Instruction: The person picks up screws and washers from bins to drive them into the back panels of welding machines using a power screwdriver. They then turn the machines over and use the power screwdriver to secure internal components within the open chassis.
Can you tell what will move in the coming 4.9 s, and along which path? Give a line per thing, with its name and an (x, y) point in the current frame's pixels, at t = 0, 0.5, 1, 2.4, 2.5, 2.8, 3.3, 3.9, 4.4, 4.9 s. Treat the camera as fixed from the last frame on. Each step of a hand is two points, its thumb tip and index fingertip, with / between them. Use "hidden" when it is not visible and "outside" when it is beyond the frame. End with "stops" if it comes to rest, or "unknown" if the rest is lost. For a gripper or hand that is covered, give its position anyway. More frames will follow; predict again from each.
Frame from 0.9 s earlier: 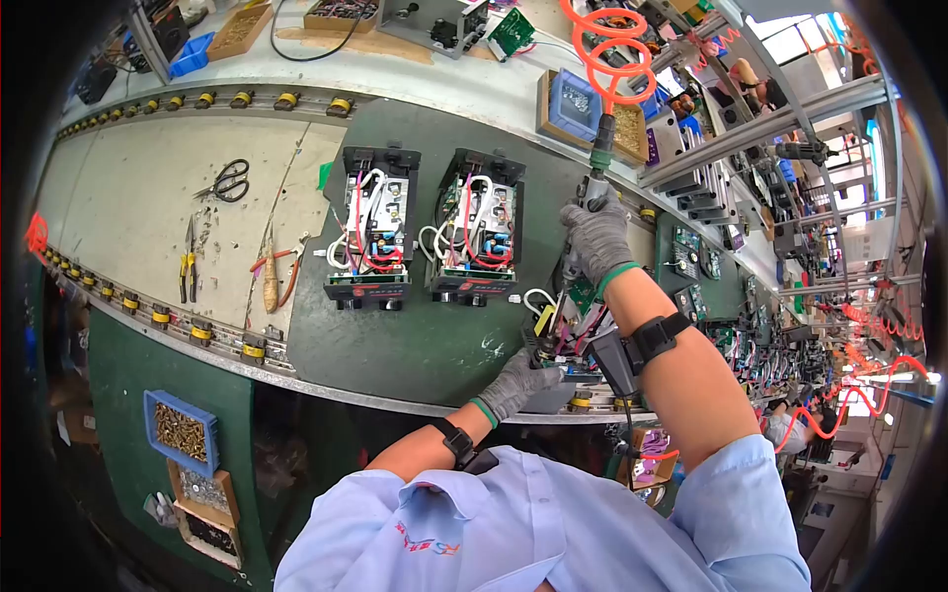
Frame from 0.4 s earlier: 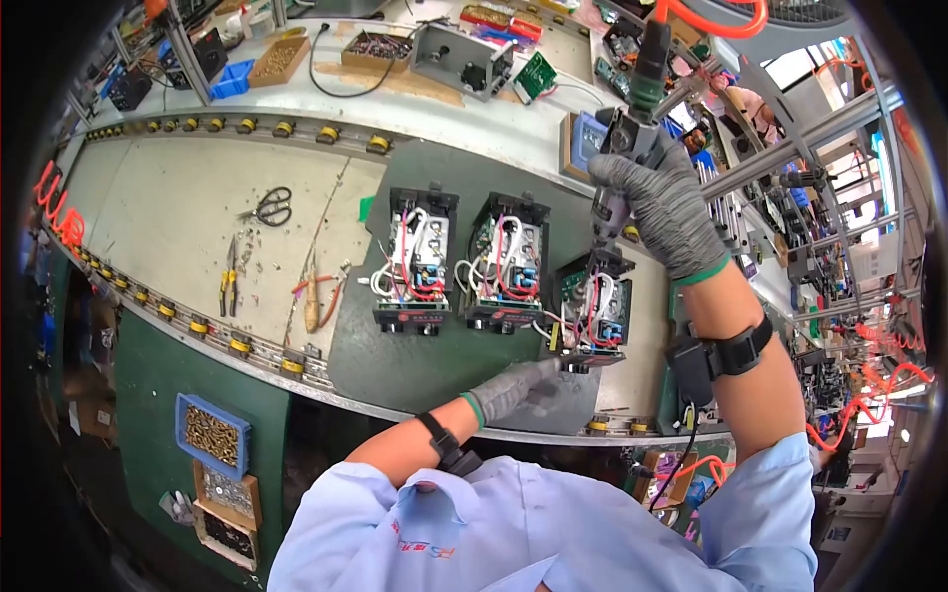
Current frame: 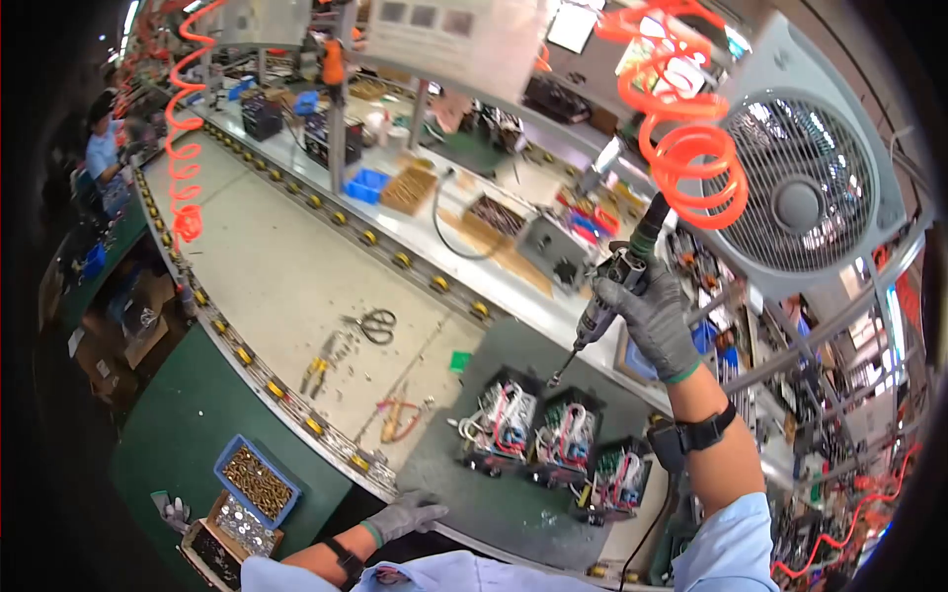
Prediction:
power screwdriver: (610, 293) (575, 147) (580, 169) stops
open black welding machine chassis: (502, 422) (502, 422) (504, 420) (462, 430) (463, 430) (461, 431) (480, 435) (474, 440) stops
open black welding machine chassis: (566, 438) (566, 438) (566, 438) (566, 438) (566, 438) (566, 438) (566, 438) (565, 435) (542, 467) (540, 463)
left hand: (443, 509)/(441, 506) (293, 505)/(289, 499) (484, 460)/(475, 457) (447, 459)/(413, 423) (453, 460)/(422, 426) (428, 450)/(418, 432) (491, 468)/(464, 435) (562, 457)/(553, 457) (504, 482)/(472, 453) (516, 492)/(488, 458)
right hand: (603, 279)/(616, 249) (561, 138)/(576, 123) (589, 357)/(593, 334) (471, 457)/(452, 429) (469, 457)/(452, 428) (468, 454)/(451, 432) (536, 489)/(526, 470) (632, 508)/(640, 491) (558, 498)/(552, 465) (548, 501)/(538, 460)

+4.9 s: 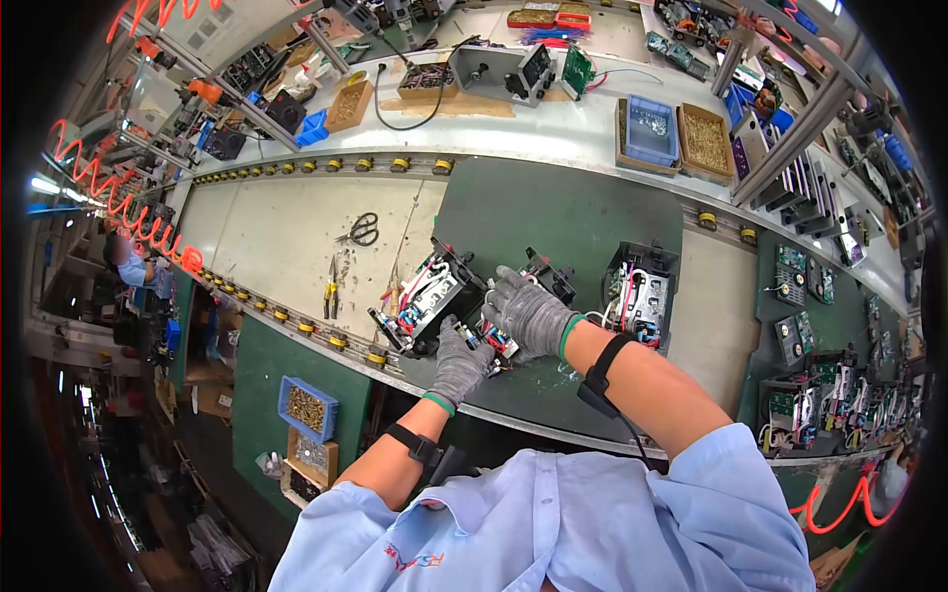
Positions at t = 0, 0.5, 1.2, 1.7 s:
open black welding machine chassis: (640, 299) (640, 299) (650, 315) (654, 318)
left hand: (490, 349)/(453, 316) (488, 352)/(445, 327) (628, 340)/(610, 338) (623, 321)/(578, 290)
right hand: (524, 354)/(492, 306) (530, 353)/(494, 306) (698, 271)/(698, 275) (661, 363)/(680, 303)

